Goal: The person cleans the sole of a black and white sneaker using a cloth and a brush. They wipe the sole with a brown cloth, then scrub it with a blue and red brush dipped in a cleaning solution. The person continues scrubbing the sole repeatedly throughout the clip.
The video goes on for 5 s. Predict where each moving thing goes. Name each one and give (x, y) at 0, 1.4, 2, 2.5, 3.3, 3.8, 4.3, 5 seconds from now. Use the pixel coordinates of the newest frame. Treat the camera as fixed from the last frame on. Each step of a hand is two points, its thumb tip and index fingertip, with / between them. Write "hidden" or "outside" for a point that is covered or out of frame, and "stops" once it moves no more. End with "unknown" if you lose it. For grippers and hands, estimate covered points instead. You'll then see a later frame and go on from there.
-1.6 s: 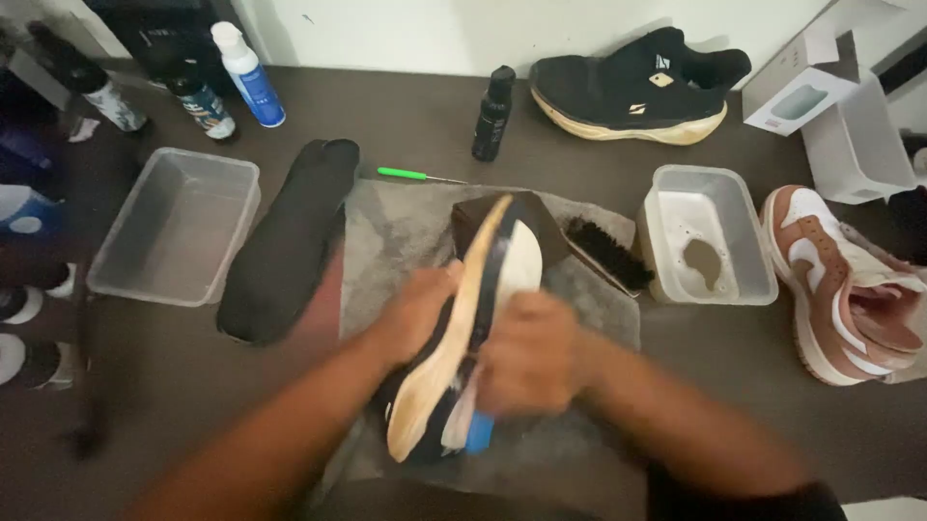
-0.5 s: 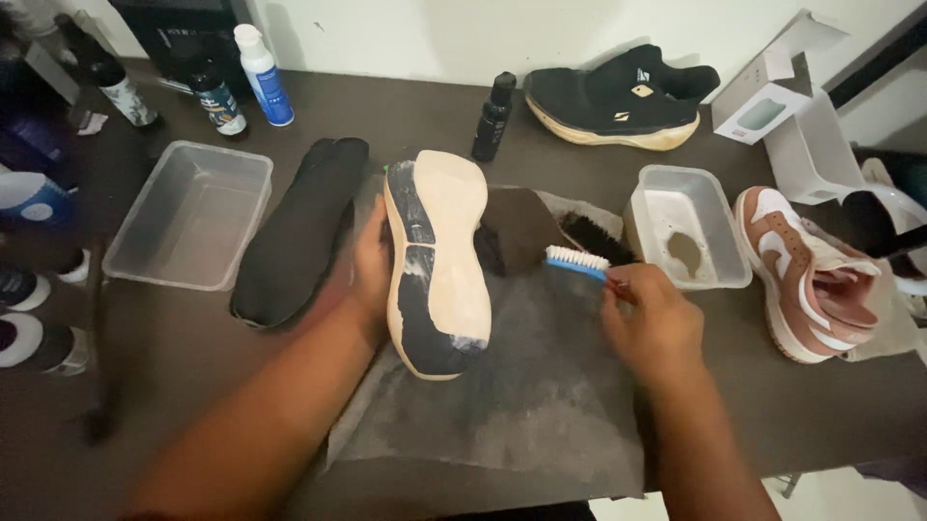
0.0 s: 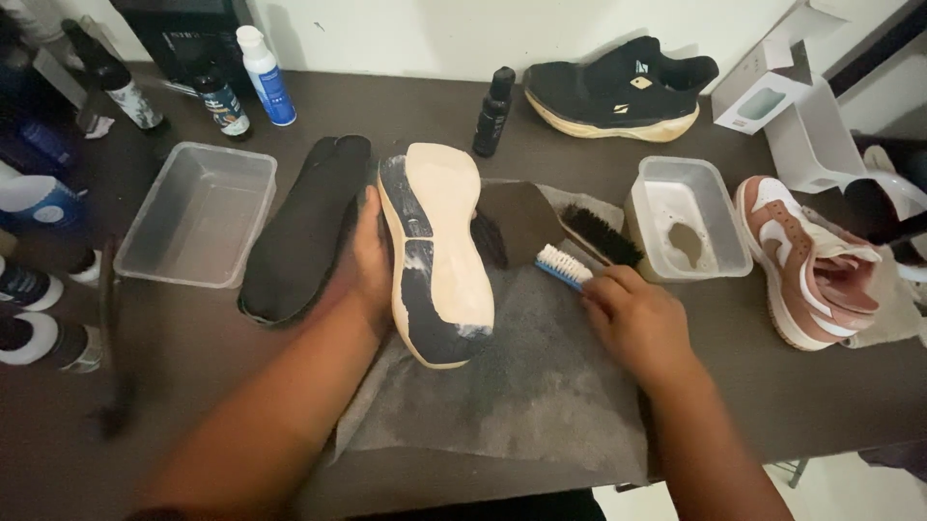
black sneaker with cream sole: (435, 255) (441, 259) (451, 265) (452, 305) (473, 273) (468, 278) (469, 267) (455, 257)
brown cloth: (516, 221) (516, 221) (414, 133) (416, 219) (456, 376) (487, 429) (561, 383) (483, 300)
left hand: (387, 181)/(442, 172) (387, 191)/(433, 181) (410, 196)/(462, 203) (420, 207)/(454, 213) (434, 218)/(468, 231) (440, 223)/(483, 223) (414, 215)/(478, 224) (451, 246)/(465, 224)
right hand: (591, 304)/(589, 294) (524, 235)/(520, 204) (464, 155)/(417, 100) (459, 253)/(413, 206) (489, 401)/(458, 369) (506, 450)/(476, 423) (571, 404)/(560, 348) (500, 331)/(486, 288)

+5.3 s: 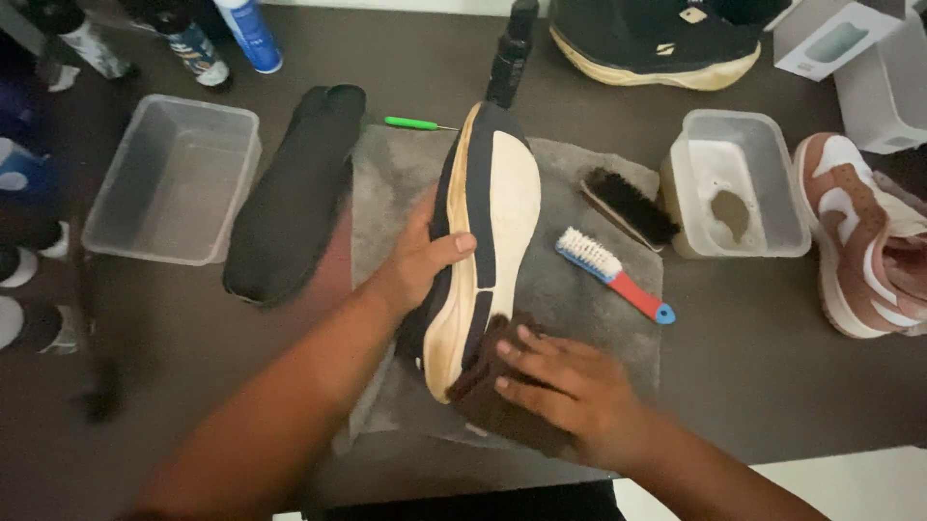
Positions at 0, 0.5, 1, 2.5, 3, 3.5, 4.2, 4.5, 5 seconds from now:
black sneaker with cream sole: (477, 253) (460, 233) (470, 255) (487, 271) (491, 283) (479, 275) (488, 283) (490, 286) (499, 293)
brown cloth: (507, 391) (591, 380) (613, 315) (489, 365) (516, 423) (617, 197) (517, 418) (574, 422) (560, 115)
left hand: (473, 238)/(477, 184) (427, 210)/(458, 174) (414, 195)/(422, 190) (470, 226)/(504, 220) (474, 225)/(505, 226) (499, 193)/(483, 229) (487, 239)/(512, 241) (485, 233)/(510, 252) (493, 245)/(511, 257)
right hand: (524, 423)/(500, 386) (610, 415)/(578, 352) (616, 353)/(620, 314) (525, 434)/(483, 400) (563, 454)/(525, 436) (620, 263)/(659, 207) (515, 443)/(523, 390) (581, 458)/(575, 391) (595, 176)/(560, 89)

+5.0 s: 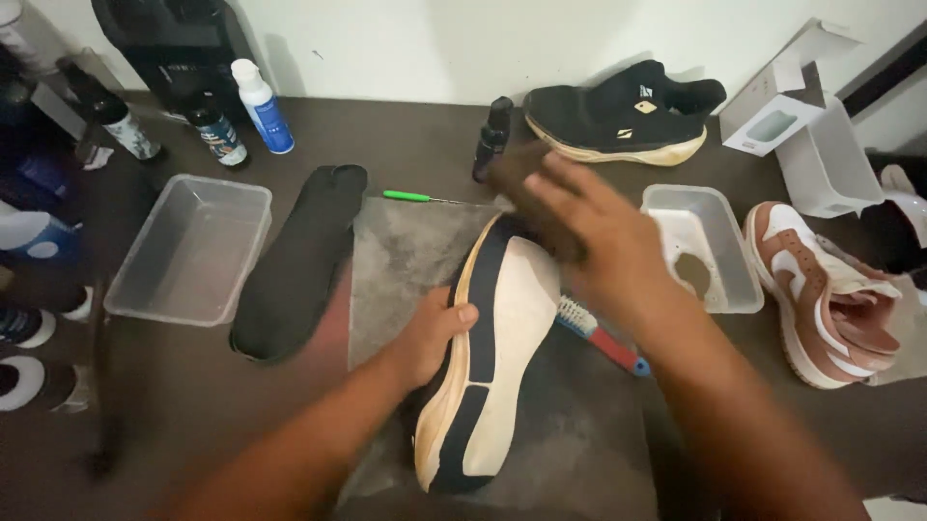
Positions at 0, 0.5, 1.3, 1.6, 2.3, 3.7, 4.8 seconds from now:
black sneaker with cream sole: (485, 352) (470, 354) (483, 354) (484, 347) (476, 331) (430, 289) (414, 287)
brown cloth: (533, 200) (509, 297) (480, 479) (478, 503) (614, 331) (597, 336) (509, 261)
left hand: (479, 309)/(496, 319) (473, 300)/(492, 318) (479, 298)/(501, 317) (471, 291)/(498, 319) (434, 255)/(485, 259) (369, 212)/(415, 215) (342, 215)/(417, 204)
right hand: (566, 248)/(531, 181) (534, 340)/(506, 295) outside/(471, 505) outside (631, 344)/(644, 283) (615, 341)/(615, 287) (490, 304)/(479, 256)

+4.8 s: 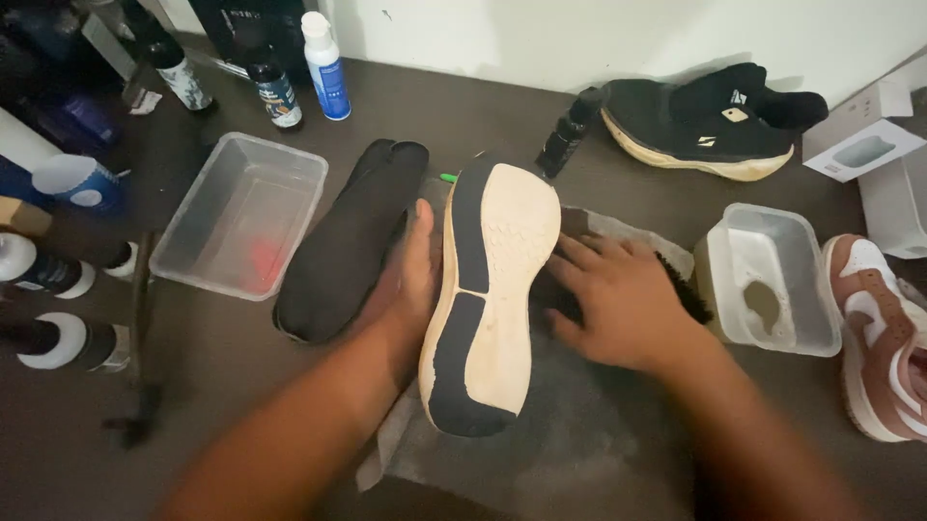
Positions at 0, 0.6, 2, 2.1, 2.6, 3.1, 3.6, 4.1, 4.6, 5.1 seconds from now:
black sneaker with cream sole: (485, 294) (488, 295) (499, 294) (499, 295) (527, 312) (522, 332) (527, 332) (478, 324) (461, 317) (534, 353)
blue and red scrub brush: (679, 347) (679, 347) (679, 347) (679, 347) (712, 334) (700, 333) (810, 312) (854, 315) (808, 314) (836, 315)
brown cloth: (568, 268) (585, 260) stops
left hand: (419, 207)/(497, 203) (423, 213)/(494, 212) (460, 215)/(502, 222) (459, 216)/(492, 217) (510, 234)/(514, 248) (543, 276)/(538, 251) (544, 273)/(546, 261) (474, 228)/(537, 222) (488, 257)/(487, 253) (575, 287)/(540, 234)
right hand: (553, 317)/(547, 263) (542, 402)/(511, 373) (713, 340)/(704, 334) (706, 350)/(705, 333) (662, 371)/(668, 354) (663, 379)/(669, 353) (701, 354)/(722, 327) (723, 344)/(755, 321) (705, 344)/(729, 325) (712, 346)/(736, 330)

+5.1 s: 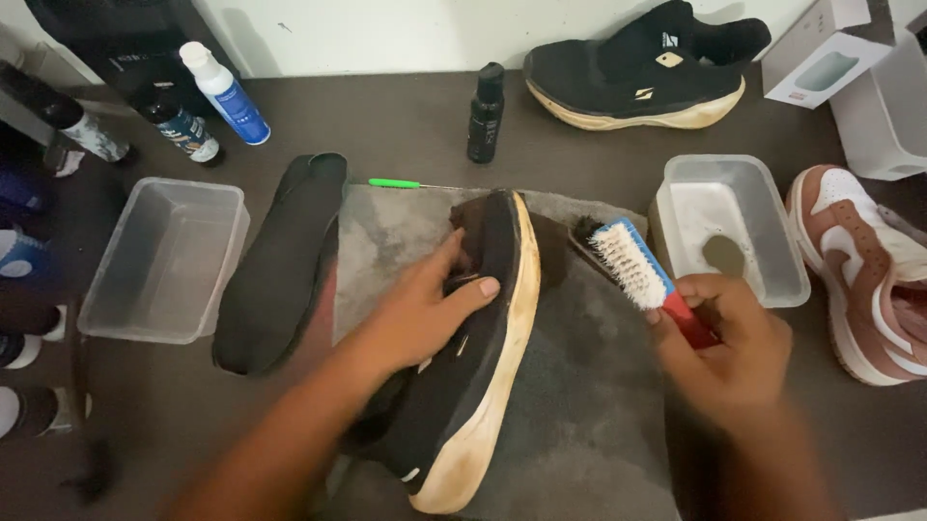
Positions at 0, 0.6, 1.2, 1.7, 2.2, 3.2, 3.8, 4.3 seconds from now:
black sneaker with cream sole: (466, 355) (439, 339) (458, 340) (459, 339) (463, 339) stops
blue and red scrub brush: (662, 292) (784, 245) (749, 257) (742, 256) (744, 255) (759, 246) (827, 223) (825, 226)
left hand: (491, 280)/(464, 228) (433, 264)/(457, 263) (453, 290)/(482, 269) (451, 285)/(479, 261) (455, 289)/(485, 272) stops
right hand: (658, 317)/(680, 296) (796, 257)/(783, 250) (752, 269)/(749, 260) (742, 261)/(746, 259) (742, 266)/(744, 256) (770, 257)/(764, 246) (841, 243)/(837, 241) (839, 254)/(831, 245)

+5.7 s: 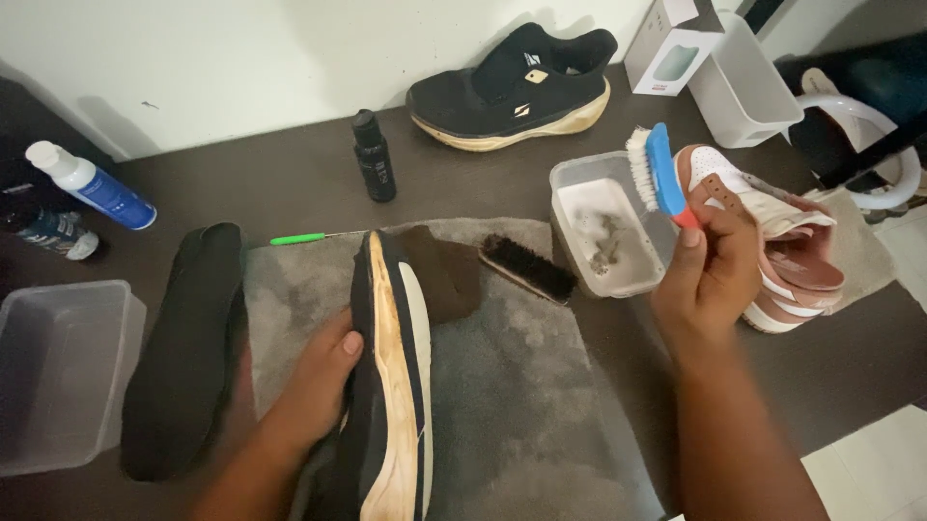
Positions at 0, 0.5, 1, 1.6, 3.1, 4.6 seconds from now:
right hand: (696, 232)/(704, 212) (696, 229)/(702, 212) (699, 229)/(706, 206) (698, 228)/(709, 207) (699, 228)/(753, 187) (696, 228)/(753, 183)

